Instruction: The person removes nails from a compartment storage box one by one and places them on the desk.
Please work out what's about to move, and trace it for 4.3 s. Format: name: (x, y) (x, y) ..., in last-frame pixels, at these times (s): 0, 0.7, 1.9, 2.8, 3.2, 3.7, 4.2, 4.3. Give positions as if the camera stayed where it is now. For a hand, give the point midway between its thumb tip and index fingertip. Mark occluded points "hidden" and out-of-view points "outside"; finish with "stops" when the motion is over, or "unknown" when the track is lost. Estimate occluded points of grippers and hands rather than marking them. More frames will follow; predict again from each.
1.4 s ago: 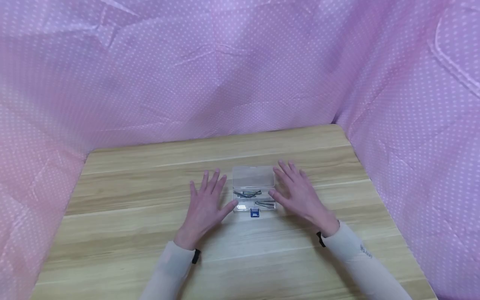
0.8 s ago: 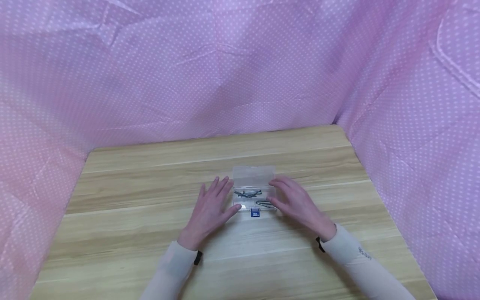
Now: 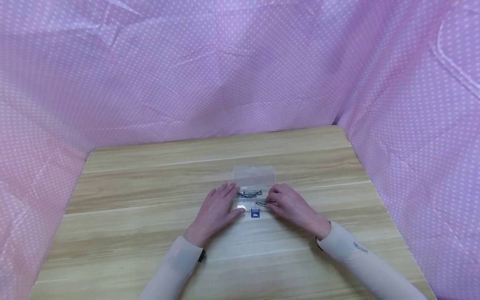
right hand: (265, 207) (265, 207) (266, 204) (265, 201) (267, 198) stops

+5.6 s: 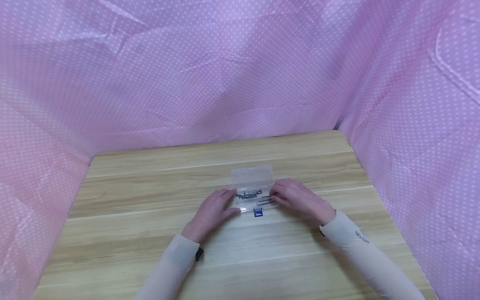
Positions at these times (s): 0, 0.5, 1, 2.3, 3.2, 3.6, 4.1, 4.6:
dark metal nail: (267, 197) (272, 192) (280, 188) (292, 186) stops
right hand: (271, 200) (276, 195) (283, 192) (296, 187) stops

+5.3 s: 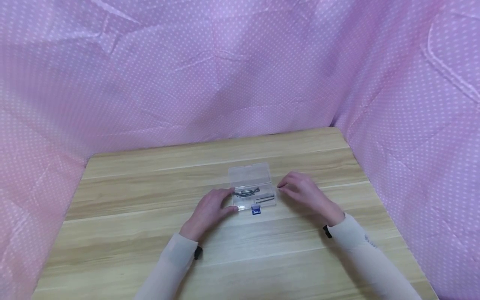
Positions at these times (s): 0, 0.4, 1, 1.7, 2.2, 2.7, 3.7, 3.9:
right hand: (280, 191) (272, 196) (267, 200) (265, 201) (264, 202) (264, 203) stops

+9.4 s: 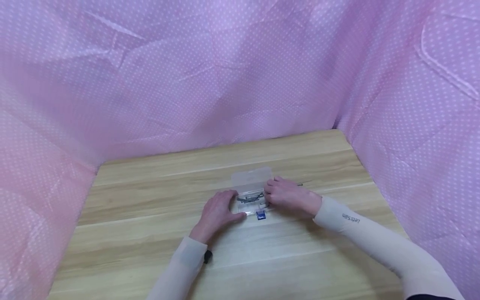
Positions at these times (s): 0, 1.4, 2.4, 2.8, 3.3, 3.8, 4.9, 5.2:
dark metal nail: hidden (267, 200) (269, 199) (270, 197) (277, 190) (284, 184) (293, 185) (292, 184)
right hand: (270, 202) (277, 197) (277, 200) (279, 200) (285, 195) (293, 188) (300, 184) (299, 184)

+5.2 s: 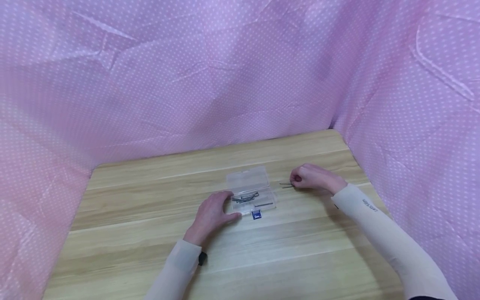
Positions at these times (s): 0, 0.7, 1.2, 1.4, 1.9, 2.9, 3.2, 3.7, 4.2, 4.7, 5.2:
right hand: (296, 186) (293, 185) (292, 184) (292, 183) (285, 185) (268, 200) (264, 204) (261, 207) stops

